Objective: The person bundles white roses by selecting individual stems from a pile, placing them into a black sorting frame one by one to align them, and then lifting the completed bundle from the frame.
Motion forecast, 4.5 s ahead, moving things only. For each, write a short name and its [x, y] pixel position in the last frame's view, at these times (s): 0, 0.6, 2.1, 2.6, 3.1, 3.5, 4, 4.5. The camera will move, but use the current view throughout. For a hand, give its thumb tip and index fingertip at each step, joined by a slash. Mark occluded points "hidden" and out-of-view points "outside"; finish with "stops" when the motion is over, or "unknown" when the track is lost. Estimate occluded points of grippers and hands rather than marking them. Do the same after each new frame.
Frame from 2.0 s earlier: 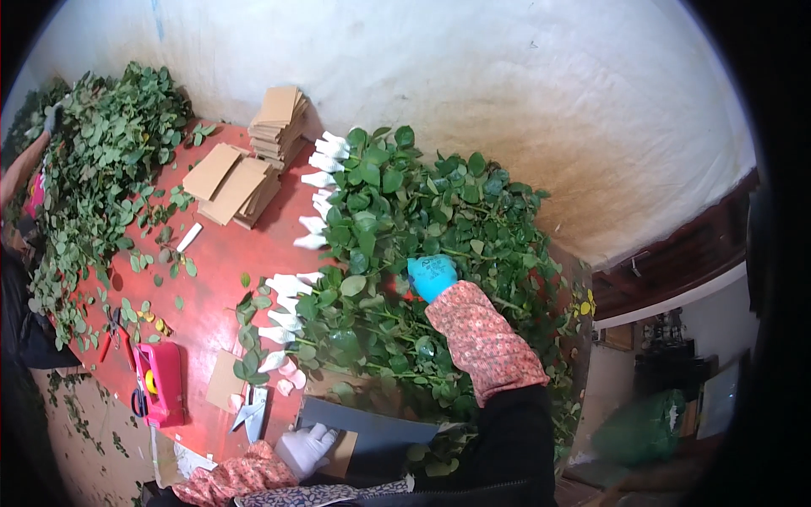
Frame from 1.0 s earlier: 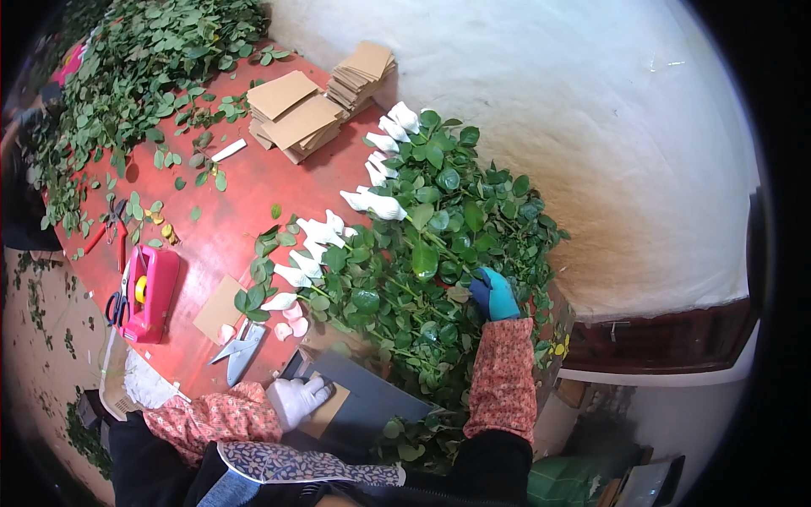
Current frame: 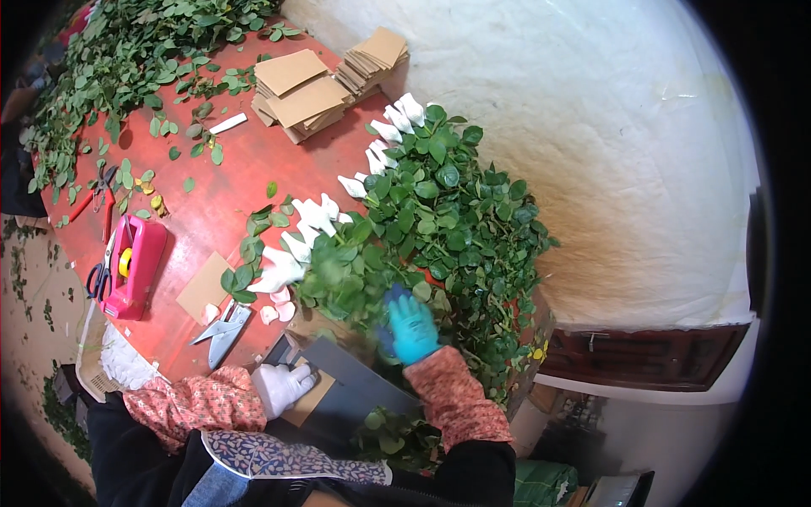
long-stemmed white rose: hidden [434, 234] [361, 443] [360, 436] stops
long-stemmed white rose: hidden hidden hidden hidden [436, 227] [365, 280] [374, 281] hidden
left hand: [293, 402]/[313, 377] [295, 395]/[315, 375] [283, 388]/[311, 373] [280, 411]/[307, 377] [291, 420]/[309, 383] [289, 418]/[312, 381] [291, 404]/[306, 385] [290, 417]/[313, 386]
right hand: [389, 319]/[399, 297] [433, 254]/[439, 233] [387, 459]/[382, 443] [417, 419]/[419, 398] [443, 254]/[441, 230] [391, 321]/[385, 291] [587, 427]/[595, 416] [444, 232]/[448, 219]

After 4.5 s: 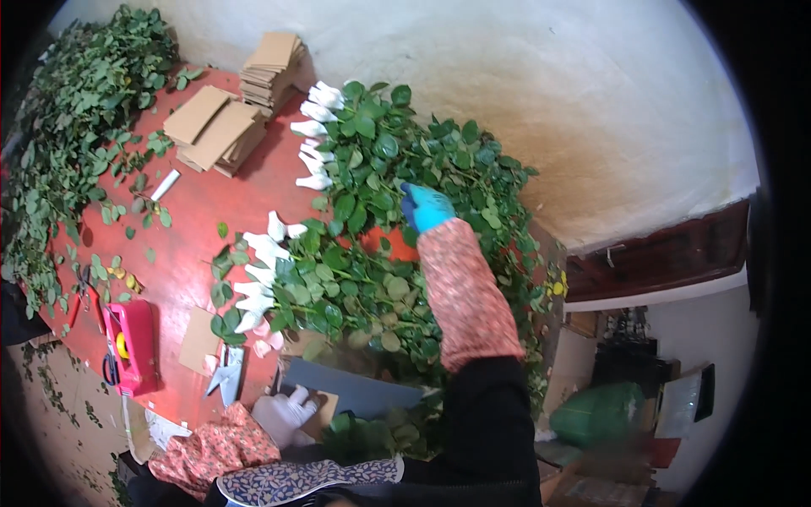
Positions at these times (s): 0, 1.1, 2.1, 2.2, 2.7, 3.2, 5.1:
long-stemmed white rose: [399, 190] [409, 203] [370, 276] [355, 294] [346, 289] [343, 383] [318, 466]
left hand: [312, 436]/[322, 400] [312, 437]/[321, 398] [311, 438]/[322, 397] [311, 438]/[321, 397] [315, 437]/[323, 396] [310, 431]/[314, 393] [311, 434]/[314, 425]
right hand: [408, 202]/[409, 188] [432, 213]/[428, 194] [417, 275]/[397, 252] [413, 274]/[392, 253] [390, 301]/[382, 278] [451, 374]/[431, 346] [529, 242]/[526, 223]

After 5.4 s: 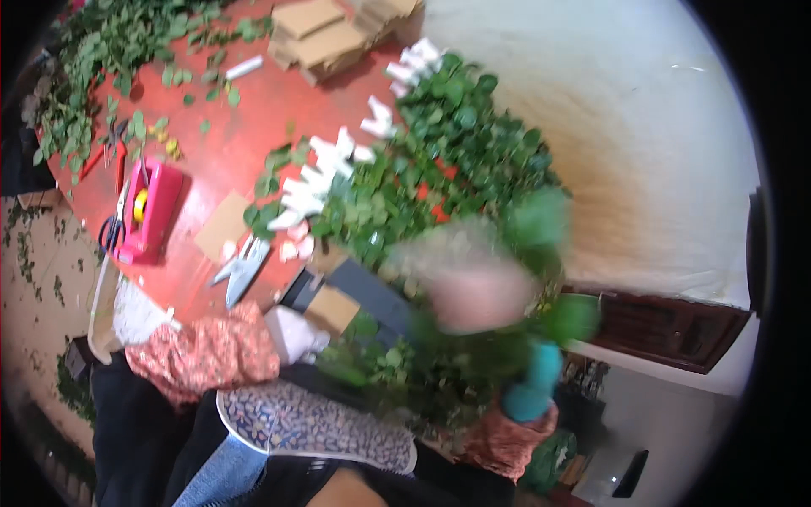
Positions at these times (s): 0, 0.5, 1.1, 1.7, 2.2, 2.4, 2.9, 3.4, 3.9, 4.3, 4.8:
long-stemmed white rose: [520, 317] [431, 345] [385, 363] [378, 363] stops
long-stemmed white rose: hidden [435, 162] [435, 162] [450, 171] [452, 191] [469, 200] [506, 202] [515, 274] [394, 352] [390, 351] [401, 356]
left hand: [315, 356]/[316, 347] [305, 351]/[315, 345] [320, 341]/[325, 325] [316, 354]/[358, 331] [310, 342]/[350, 326] [311, 344]/[342, 334] [310, 349]/[335, 335] [313, 342]/[326, 333] [315, 338]/[325, 329] [305, 334]/[322, 329] [309, 346]/[326, 334]
right hand: [517, 354]/[529, 325] [459, 382]/[461, 358] [398, 383]/[396, 372] [441, 175]/[446, 156] [448, 195]/[454, 183] [465, 192]/[462, 186] [508, 220]/[507, 195] [513, 292]/[513, 267] [398, 365]/[400, 357] [395, 359]/[395, 352] [433, 197]/[435, 185]

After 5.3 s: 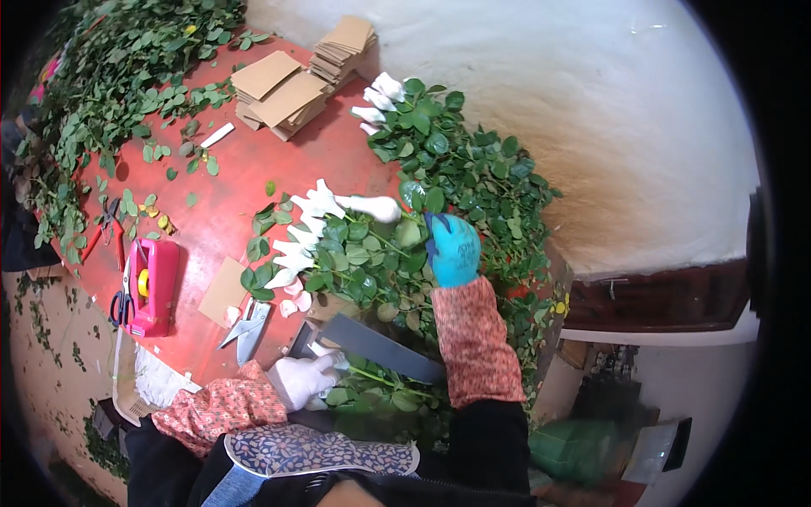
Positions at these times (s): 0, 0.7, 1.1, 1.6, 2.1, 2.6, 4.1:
long-stemmed white rose: [444, 231] [493, 267] [498, 257] [445, 275] [435, 287] [435, 288] [398, 367]
white mesh bud sleeve: [375, 208] [540, 237] [564, 249] [382, 255] [361, 269] [364, 269] [336, 327]
right hand: [436, 235]/[431, 216] [506, 268]/[494, 253] [494, 248]/[483, 237] [439, 283]/[431, 256] [419, 294]/[415, 263] [430, 296]/[424, 267] [359, 352]/[362, 343]

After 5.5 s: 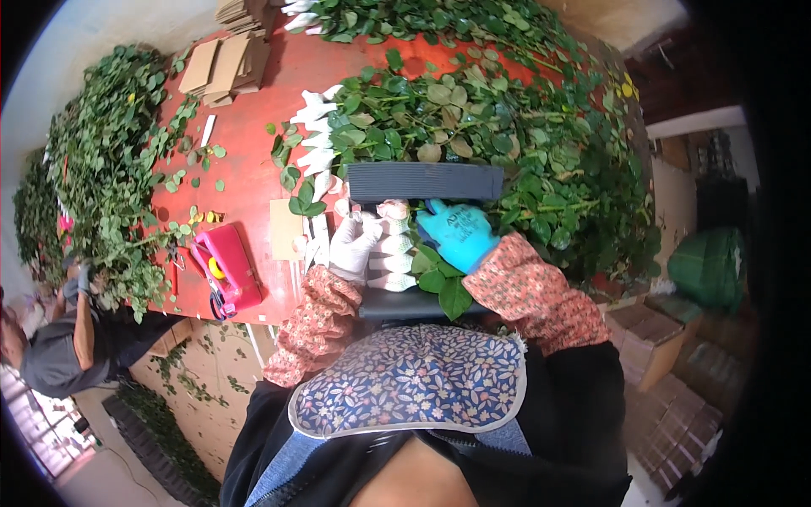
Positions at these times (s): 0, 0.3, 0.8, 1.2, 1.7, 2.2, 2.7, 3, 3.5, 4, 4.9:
long-stemmed white rose: [444, 284] [444, 284] [444, 284] [444, 284] [444, 284] [444, 284] [461, 275] [462, 274] [461, 274] [450, 279] [448, 280]
white mesh bud sleeve: [395, 281] [395, 281] [395, 281] [395, 281] [395, 281] [395, 281] [399, 282] [336, 271] hidden hidden hidden
left hand: [375, 226]/[376, 222] [348, 228]/[345, 223] [362, 252]/[363, 248] [374, 268]/[371, 270] [297, 304]/[292, 310] [337, 293]/[329, 282] [388, 286]/[379, 281] [329, 284]/[319, 285] [310, 347]/[301, 349] [371, 268]/[380, 262] [383, 301]/[391, 289]
right hand: [437, 231]/[429, 220] [433, 232]/[430, 222] [434, 242]/[428, 232] [435, 268]/[434, 254] [445, 258]/[438, 250] [440, 254]/[431, 233] [426, 280]/[439, 273] [429, 278]/[435, 275] [439, 279]/[442, 275] stops

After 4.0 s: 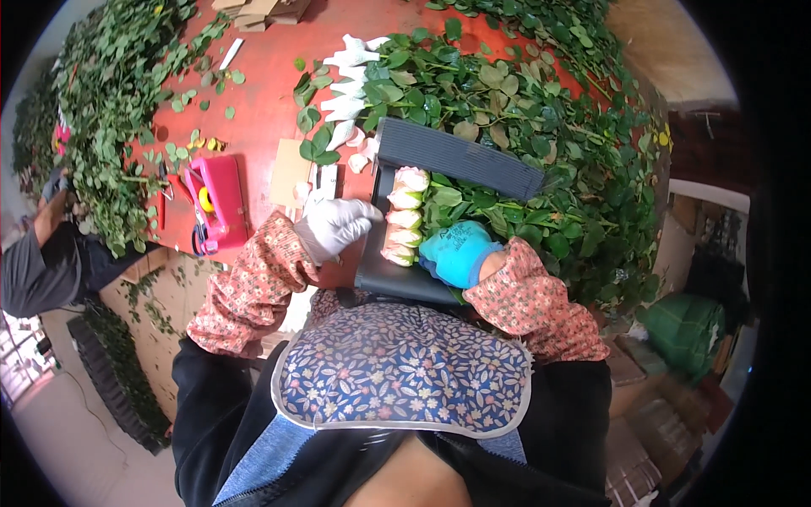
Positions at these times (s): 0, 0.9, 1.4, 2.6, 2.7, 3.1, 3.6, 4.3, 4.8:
left hand: [373, 233]/[383, 228] [380, 271]/[392, 260] [386, 294]/[398, 267] [398, 255]/[410, 236] [400, 254]/[409, 237] [395, 261]/[409, 241] [399, 258]/[417, 222] [397, 260]/[416, 224] [397, 251]/[418, 207]
right hand: [436, 260]/[441, 261] [440, 264]/[438, 262] [437, 253]/[441, 248] [436, 234]/[438, 228] [434, 233]/[436, 225] [439, 219]/[442, 213] [438, 216]/[444, 203] [440, 208]/[439, 188] [435, 201]/[435, 189]

